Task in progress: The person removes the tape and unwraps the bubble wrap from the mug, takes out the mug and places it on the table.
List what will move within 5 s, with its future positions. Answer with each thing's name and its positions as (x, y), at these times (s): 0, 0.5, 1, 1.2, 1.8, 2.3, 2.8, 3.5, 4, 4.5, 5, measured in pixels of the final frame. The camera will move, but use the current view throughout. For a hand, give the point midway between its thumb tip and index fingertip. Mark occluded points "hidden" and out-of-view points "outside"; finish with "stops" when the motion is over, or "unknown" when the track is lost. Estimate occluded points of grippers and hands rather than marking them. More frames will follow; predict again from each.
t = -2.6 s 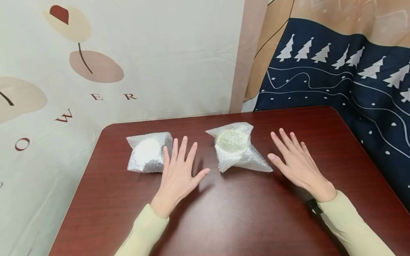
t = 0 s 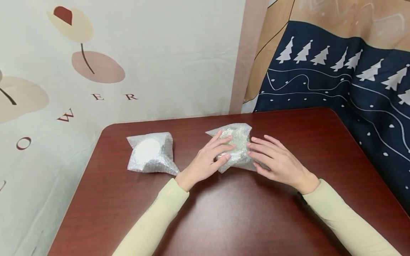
right hand: (245, 158) (243, 160) (242, 160) (243, 161) (243, 162) (243, 159) (242, 156) (241, 149) (241, 147) (241, 143) (241, 140)

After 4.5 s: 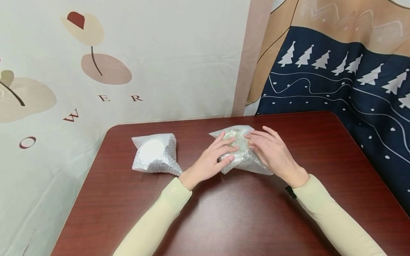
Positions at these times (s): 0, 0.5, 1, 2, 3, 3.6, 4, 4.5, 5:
right hand: (243, 144) (243, 141) (243, 141) (244, 139) (245, 138) (243, 132) (238, 129) (242, 126) (242, 147)

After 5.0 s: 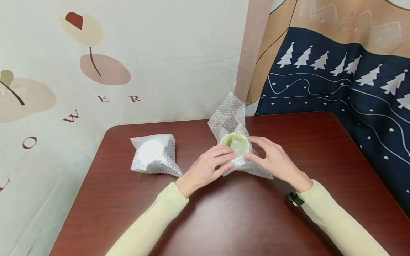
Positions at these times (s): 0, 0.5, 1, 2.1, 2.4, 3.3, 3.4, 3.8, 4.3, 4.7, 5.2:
left hand: (229, 161) (227, 152) (226, 147) (227, 148) unknown

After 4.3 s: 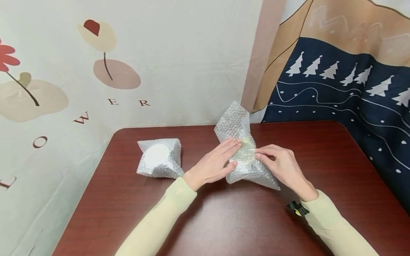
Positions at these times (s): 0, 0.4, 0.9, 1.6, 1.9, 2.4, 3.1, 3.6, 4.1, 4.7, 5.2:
clear bubble wrap sheet: (244, 156) (244, 156) (246, 157) (245, 159) (245, 160) (245, 162) (244, 167) (244, 168) (245, 170) (245, 172) (245, 174)
right hand: (250, 155) (252, 155) (256, 157) (258, 168) (259, 176) (256, 187) (252, 211) (252, 211) (247, 202) (249, 211) (248, 216)

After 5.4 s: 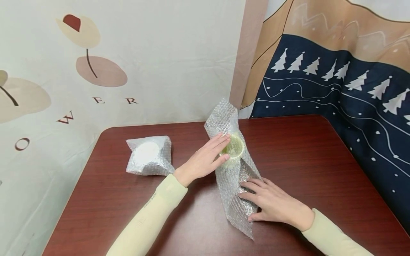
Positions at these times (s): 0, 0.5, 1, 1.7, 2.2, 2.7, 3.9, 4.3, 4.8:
right hand: (238, 208) (239, 169) (235, 156) (236, 155) (236, 154) (241, 150) (243, 148) (249, 144) (263, 138)

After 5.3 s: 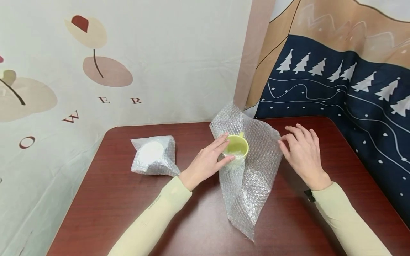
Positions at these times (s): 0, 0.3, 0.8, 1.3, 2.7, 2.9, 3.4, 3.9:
right hand: (277, 141) (280, 143) (283, 146) (283, 147) (243, 141) (241, 143) stops

